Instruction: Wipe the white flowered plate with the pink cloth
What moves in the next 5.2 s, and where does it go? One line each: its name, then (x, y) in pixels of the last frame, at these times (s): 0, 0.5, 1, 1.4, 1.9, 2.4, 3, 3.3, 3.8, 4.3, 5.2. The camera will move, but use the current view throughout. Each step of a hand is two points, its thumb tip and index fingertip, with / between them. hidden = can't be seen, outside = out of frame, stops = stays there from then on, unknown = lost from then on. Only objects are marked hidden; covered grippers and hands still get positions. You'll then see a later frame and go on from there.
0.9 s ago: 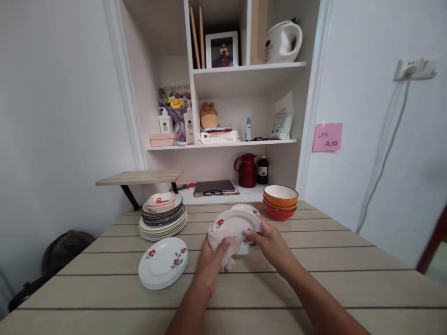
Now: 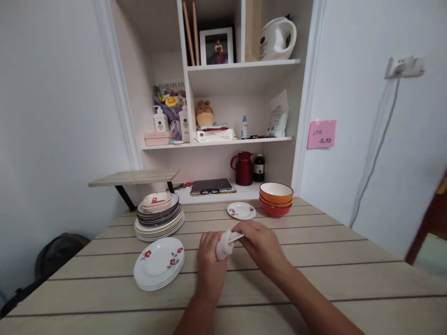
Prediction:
small white plate with red flowers: (234, 237) (234, 236) (237, 233) (238, 238) (238, 223) (237, 220) (234, 228) (232, 235) (236, 244) (233, 235) (231, 235)
pink cloth: (223, 245) (218, 242) (220, 243) (222, 244) (228, 254) (229, 256) (217, 239) (216, 243) (223, 243) (214, 241) (215, 240)
left hand: (225, 242)/(228, 238) (228, 235)/(225, 231) (224, 242)/(225, 235) (221, 243)/(223, 235) (240, 249)/(235, 240) (240, 247)/(237, 238) (227, 236)/(223, 229) (227, 238)/(225, 234) (231, 244)/(230, 238) (227, 235)/(225, 232) (227, 236)/(222, 228)
right hand: (238, 234)/(232, 237) (243, 222)/(241, 219) (244, 230)/(240, 231) (249, 232)/(242, 232) (243, 224)/(241, 223) (243, 222)/(241, 216) (244, 227)/(240, 222) (240, 234)/(236, 225) (238, 235)/(231, 231) (244, 223)/(242, 218) (237, 233)/(236, 222)

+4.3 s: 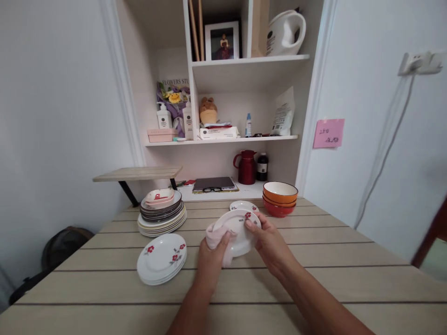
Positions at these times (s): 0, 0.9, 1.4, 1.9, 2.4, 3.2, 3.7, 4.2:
right hand: (247, 221)/(246, 216) (241, 231)/(240, 220) (247, 230)/(240, 216) (242, 231)/(238, 227) (242, 227)/(242, 214) (241, 227)/(238, 215) (245, 229)/(242, 211) (242, 231)/(240, 234)

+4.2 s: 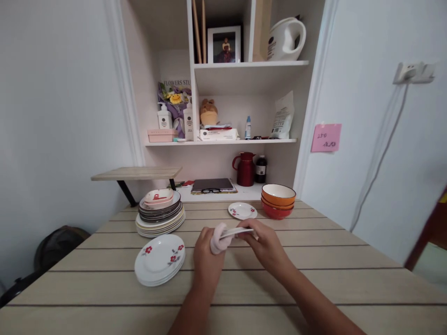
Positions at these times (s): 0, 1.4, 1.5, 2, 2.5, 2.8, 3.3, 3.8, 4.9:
small white plate with red flowers: (236, 234) (237, 233) (234, 237) (233, 233) (234, 233) (236, 233) (232, 238) (231, 240) (231, 245)
pink cloth: (219, 238) (221, 240) (218, 237) (217, 241) (223, 242) (223, 241) (210, 233) (216, 235) (214, 234)
left hand: (227, 238)/(225, 232) (225, 239)/(226, 235) (226, 238)/(224, 230) (229, 235)/(225, 231) (223, 241)/(226, 241) (226, 241)/(227, 237) (222, 231)/(217, 228) (223, 235)/(219, 230) (221, 234)/(216, 227)
right hand: (241, 233)/(239, 235) (243, 233)/(243, 235) (241, 234)/(242, 235) (239, 231)/(235, 219) (244, 234)/(236, 228) (243, 232)/(243, 235) (239, 229)/(234, 222) (239, 240)/(236, 228) (238, 233)/(238, 234)

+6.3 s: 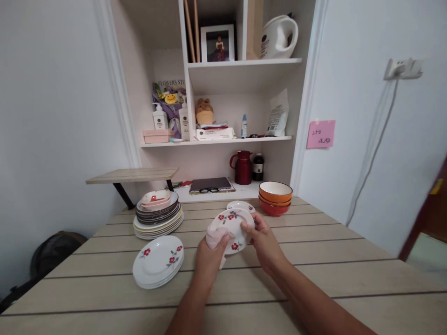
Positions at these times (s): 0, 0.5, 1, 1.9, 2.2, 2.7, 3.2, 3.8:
right hand: (243, 222)/(245, 222) (240, 228)/(235, 212) (240, 227)/(236, 229) (243, 228)/(234, 231) (239, 227)/(242, 229) (246, 219)/(244, 212) (243, 229)/(241, 224) (241, 222)/(237, 213)

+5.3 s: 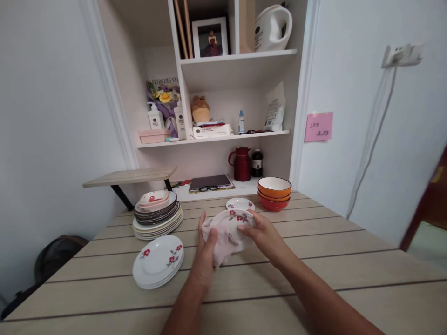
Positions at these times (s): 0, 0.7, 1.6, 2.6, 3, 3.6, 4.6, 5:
left hand: (212, 226)/(205, 215) (220, 228)/(218, 227) (226, 235)/(222, 229) (222, 229)/(218, 225) (223, 235)/(224, 227) (228, 235)/(223, 227) (224, 231)/(220, 227) (223, 237)/(225, 231)
right hand: (238, 225)/(233, 215) (236, 227)/(233, 215) (237, 231)/(233, 234) (234, 223)/(231, 216) (240, 228)/(236, 209) (235, 229)/(234, 229) (238, 221)/(235, 213) (243, 225)/(239, 221)

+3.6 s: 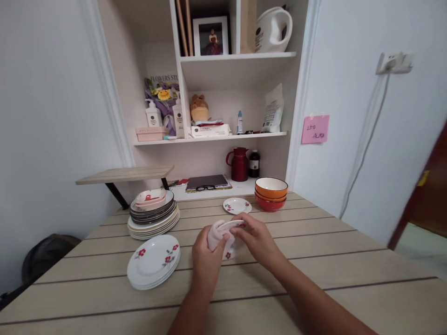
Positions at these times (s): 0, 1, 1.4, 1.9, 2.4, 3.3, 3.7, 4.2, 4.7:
small white plate with red flowers: (229, 234) (229, 227) (235, 227) (234, 232) (228, 225) (232, 224) (232, 224) (234, 227) (231, 228)
left hand: (226, 234)/(221, 227) (222, 231)/(218, 227) (221, 236)/(223, 231) (220, 237)/(223, 233) (218, 228)/(213, 223) (219, 233)/(217, 230) (219, 234)/(216, 227) (220, 235)/(218, 235) (221, 230)/(215, 223)
right hand: (233, 229)/(232, 229) (236, 220)/(233, 213) (241, 225)/(237, 221) (239, 228)/(238, 232) (232, 227)/(229, 217) (244, 222)/(237, 208) (242, 225)/(236, 209) (242, 225)/(233, 212) (236, 225)/(238, 228)

